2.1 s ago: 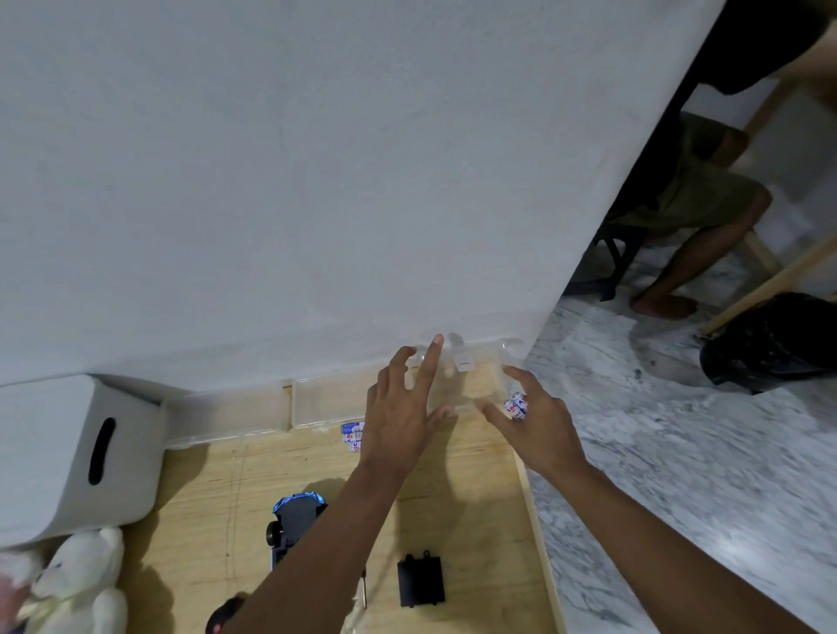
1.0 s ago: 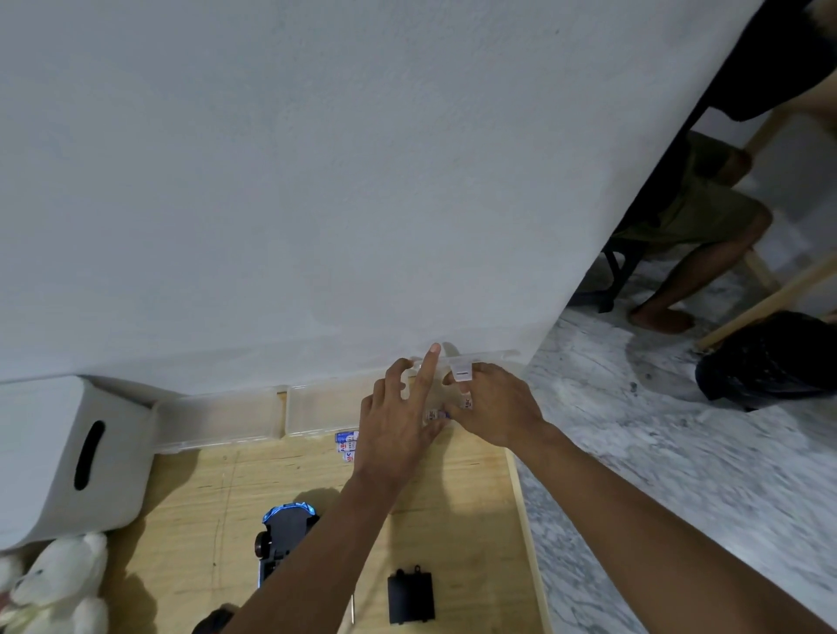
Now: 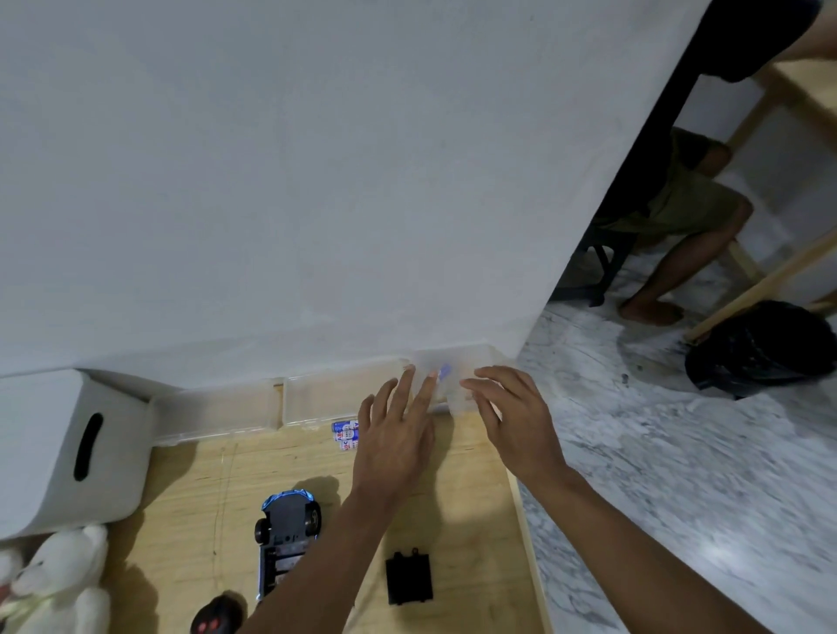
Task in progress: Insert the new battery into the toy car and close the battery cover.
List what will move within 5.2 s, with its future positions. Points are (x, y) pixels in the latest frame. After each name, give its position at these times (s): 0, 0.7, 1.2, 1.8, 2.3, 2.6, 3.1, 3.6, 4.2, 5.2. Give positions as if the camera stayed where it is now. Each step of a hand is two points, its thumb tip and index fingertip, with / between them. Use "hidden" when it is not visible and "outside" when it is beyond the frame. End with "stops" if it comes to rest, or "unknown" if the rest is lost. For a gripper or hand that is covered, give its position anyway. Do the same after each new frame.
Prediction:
blue toy car: (286, 539) (286, 539) (246, 608) outside (152, 621) (141, 607) (144, 591) (133, 590) (91, 633) outside
blue-and-white AA battery: (345, 426) (345, 426) (345, 426) (345, 426) (345, 426) (345, 426) (340, 425) (345, 453) (266, 505) (238, 534)
blue-and-white AA battery: (347, 435) (347, 435) (347, 435) (347, 435) (345, 442) hidden hidden hidden hidden (298, 528)
left hand: (421, 424)/(425, 374) (442, 412)/(428, 390) (320, 567)/(291, 484) (287, 632)/(283, 496) (266, 598)/(253, 484) (261, 585)/(244, 475) (263, 576)/(247, 469) (254, 580)/(238, 468) (259, 577)/(235, 462) (233, 607)/(208, 488)
right hand: (482, 397)/(469, 382) (468, 413)/(468, 392) (380, 462)/(356, 442) (367, 468)/(359, 454) (374, 487)/(360, 463) (347, 466)/(350, 446) (336, 449)/(348, 426) (336, 458)/(340, 449) (242, 515)/(282, 498) (270, 540)/(271, 517)

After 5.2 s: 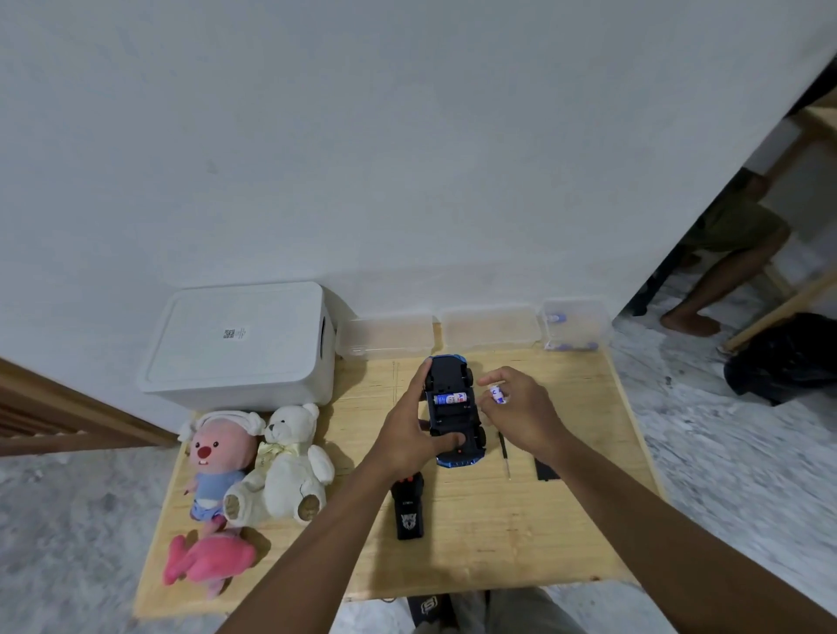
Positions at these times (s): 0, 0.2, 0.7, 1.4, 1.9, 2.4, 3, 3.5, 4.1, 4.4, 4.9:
blue toy car: (454, 410) (456, 412) (460, 421) (465, 423) (456, 413) (457, 420) (456, 418) (488, 427) (508, 442) (522, 441) (535, 432)
black battery cover: (545, 469) (545, 469) (545, 469) (545, 469) (545, 469) (545, 469) (545, 469) (545, 469) (554, 459) (547, 416) (529, 426)
blue-and-white AA battery: (450, 399) (452, 400) (456, 407) (456, 408) (452, 399) (453, 407) (453, 405) (482, 413) (501, 429) (513, 428) hidden
blue-and-white AA battery: (498, 395) (487, 380) (456, 401) (455, 406) (454, 409) (453, 417) (454, 416) (484, 424) (502, 440) (515, 438) hidden
blue-and-white AA battery: hidden hidden hidden hidden (496, 398) (474, 412) (457, 427) (489, 435) (510, 450) (523, 449) hidden
left hand: (457, 442)/(432, 362) (459, 445)/(436, 364) (468, 450)/(440, 367) (474, 451)/(448, 366) (459, 440)/(436, 358) (462, 453)/(437, 368) (463, 454)/(433, 370) (491, 461)/(463, 380) (514, 476)/(484, 395) (525, 476)/(499, 394) (538, 465)/(509, 383)
right hand: (483, 397)/(481, 384) (473, 384)/(482, 378) (454, 414)/(452, 397) (457, 422)/(454, 421) (500, 411)/(476, 369) (468, 406)/(475, 391) (472, 419)/(475, 425) (559, 458)/(552, 428) (564, 476)/(562, 451) (555, 435)/(552, 402) (536, 436)/(527, 408)

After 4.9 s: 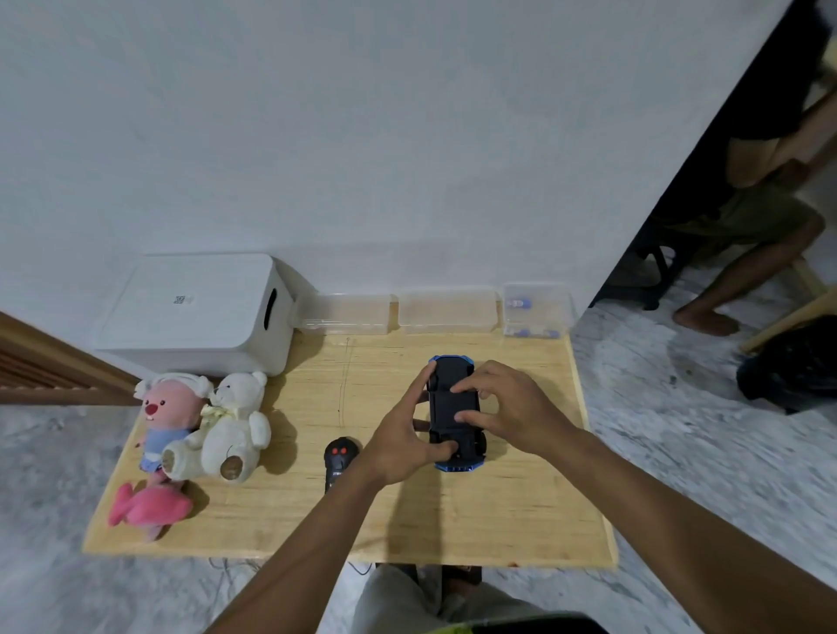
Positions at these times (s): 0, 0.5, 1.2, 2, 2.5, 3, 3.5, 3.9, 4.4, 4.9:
blue toy car: (455, 413) (455, 413) (386, 407) (433, 380) (433, 380) (430, 382) (431, 385) (434, 389) (439, 393) (440, 393)
black battery cover: (456, 408) (456, 410) (383, 403) (430, 375) (429, 376) (425, 379) (427, 382) (430, 386) (436, 391) (436, 392)
small screwdriver: hidden hidden (440, 431) (438, 323) (437, 321) (433, 324) (431, 327) (438, 334) hidden hidden
left hand: (454, 446)/(436, 363) (455, 447)/(434, 363) (389, 439)/(365, 363) (432, 407)/(416, 331) (430, 407)/(414, 329) (427, 409)/(410, 331) (429, 412)/(411, 333) (432, 416)/(413, 337) (438, 420)/(419, 340) (438, 421)/(420, 340)
right hand: (456, 418)/(452, 389) (451, 406)/(454, 396) (435, 421)/(453, 411) (451, 323)/(446, 319) (453, 322)/(447, 318) (449, 323)/(446, 319) (448, 325)/(444, 320) (449, 329)/(447, 325) (441, 330)/(446, 330) (443, 326)/(438, 321)

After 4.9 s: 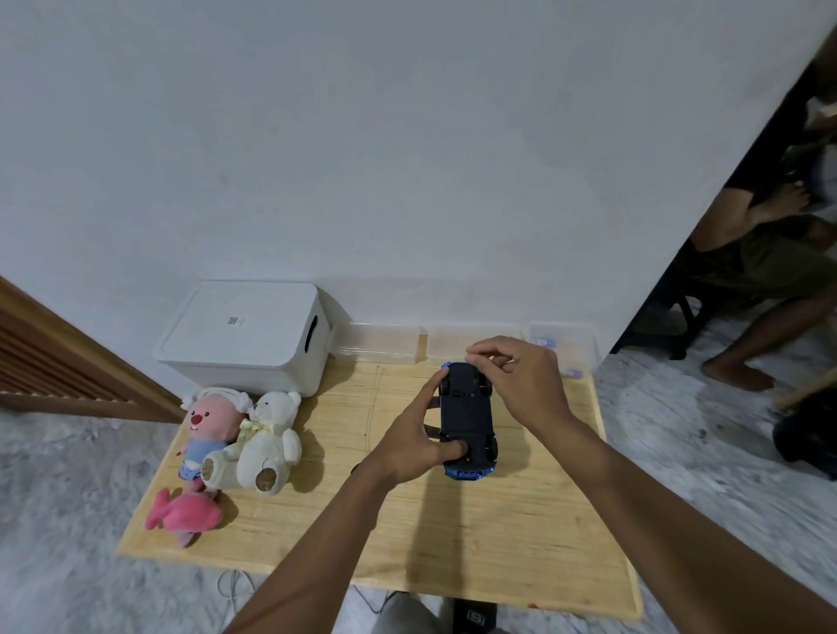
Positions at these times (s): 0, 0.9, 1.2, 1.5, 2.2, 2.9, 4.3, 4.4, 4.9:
blue toy car: (467, 420) (434, 408) (420, 403) (410, 408) (397, 407) stops
black battery cover: (467, 414) (434, 402) (420, 398) (411, 402) (398, 401) stops
left hand: (464, 446)/(450, 368) (428, 432)/(425, 353) (412, 428)/(413, 348) (402, 433)/(404, 353) (391, 430)/(390, 352) stops
right hand: (473, 356)/(469, 352) (438, 347)/(443, 342) (438, 338)/(430, 329) (425, 345)/(420, 336) (411, 345)/(416, 345) (399, 345)/(399, 337) (404, 349)/(398, 342) stops

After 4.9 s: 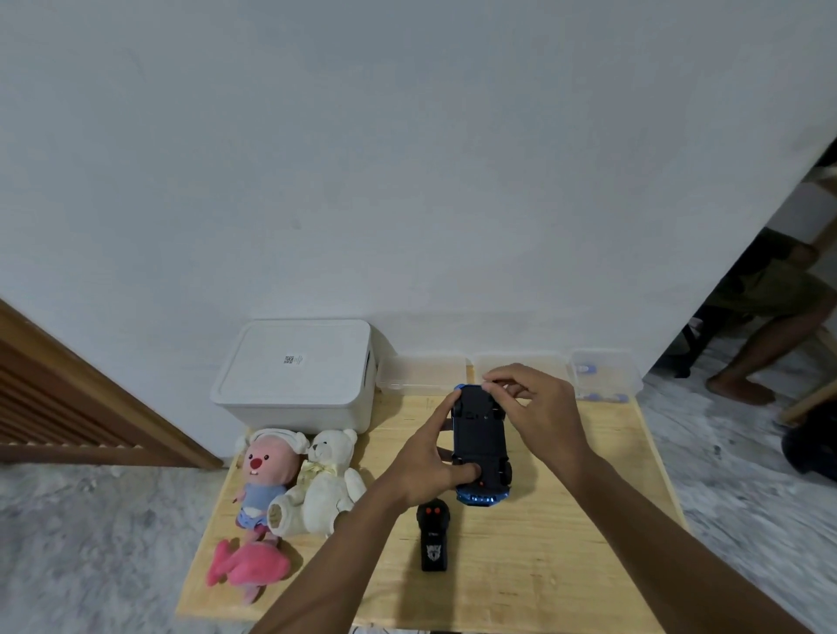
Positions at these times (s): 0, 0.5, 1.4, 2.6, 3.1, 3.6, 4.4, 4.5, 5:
blue toy car: (480, 444) (483, 446) (487, 446) (485, 450) (487, 448) (474, 426) (485, 448) (489, 458) (506, 479)
black battery cover: (480, 438) (483, 439) (487, 440) (485, 444) (489, 441) (472, 421) hidden hidden hidden
left hand: (477, 469)/(463, 389) (481, 471)/(468, 391) (485, 473)/(471, 390) (484, 476)/(469, 392) (487, 472)/(473, 389) (473, 456)/(456, 375) (462, 419)/(470, 405) (469, 427)/(478, 407) (493, 452)/(492, 426)
right hand: (489, 386)/(485, 378) (493, 385)/(485, 375) (500, 385)/(494, 380) (490, 390)/(486, 379) (481, 386)/(500, 388) (494, 413)/(493, 384) (476, 452)/(483, 405) (487, 445)/(487, 415) (522, 465)/(512, 436)

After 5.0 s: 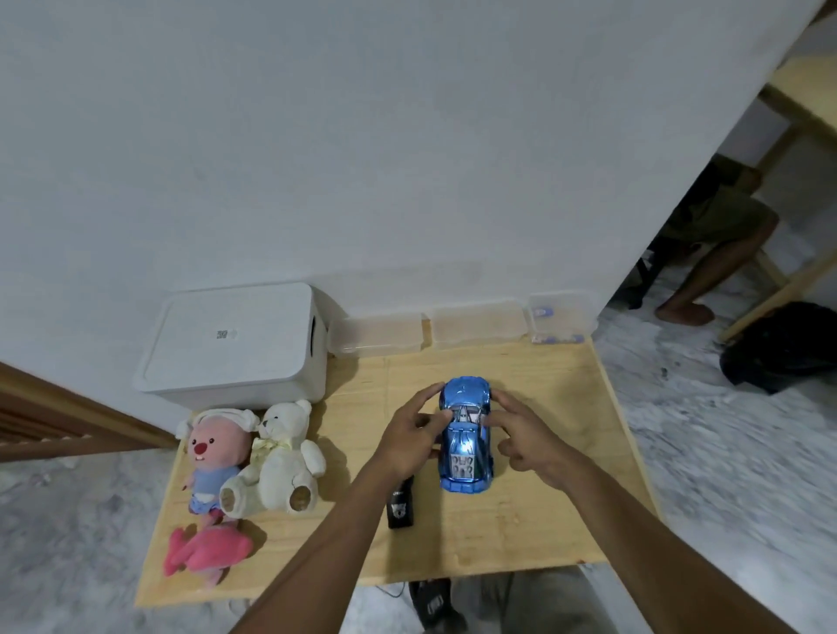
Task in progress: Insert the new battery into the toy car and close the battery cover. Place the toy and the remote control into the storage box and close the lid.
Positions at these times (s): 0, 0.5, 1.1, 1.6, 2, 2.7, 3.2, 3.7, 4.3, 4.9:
blue toy car: (466, 434) (472, 438) (475, 444) stops
small screwdriver: hidden (505, 429) (507, 427) hidden hidden hidden hidden (394, 327) (390, 338) hidden
left hand: (450, 410)/(449, 384) (473, 433)/(455, 393) (466, 440)/(451, 411) (393, 373)/(380, 347) (370, 356)/(365, 321) (355, 354)/(356, 296) (384, 330)/(359, 297) (382, 337)/(357, 299) (385, 334)/(359, 301) (372, 359)/(360, 336)
right hand: (480, 420)/(470, 391) (477, 438)/(481, 385) (482, 432)/(486, 399) (485, 363)/(475, 372) (408, 351)/(404, 318) (402, 317)/(406, 306) (414, 303)/(417, 291) (394, 332)/(390, 327) (413, 318)/(416, 296) (412, 352)/(407, 343)

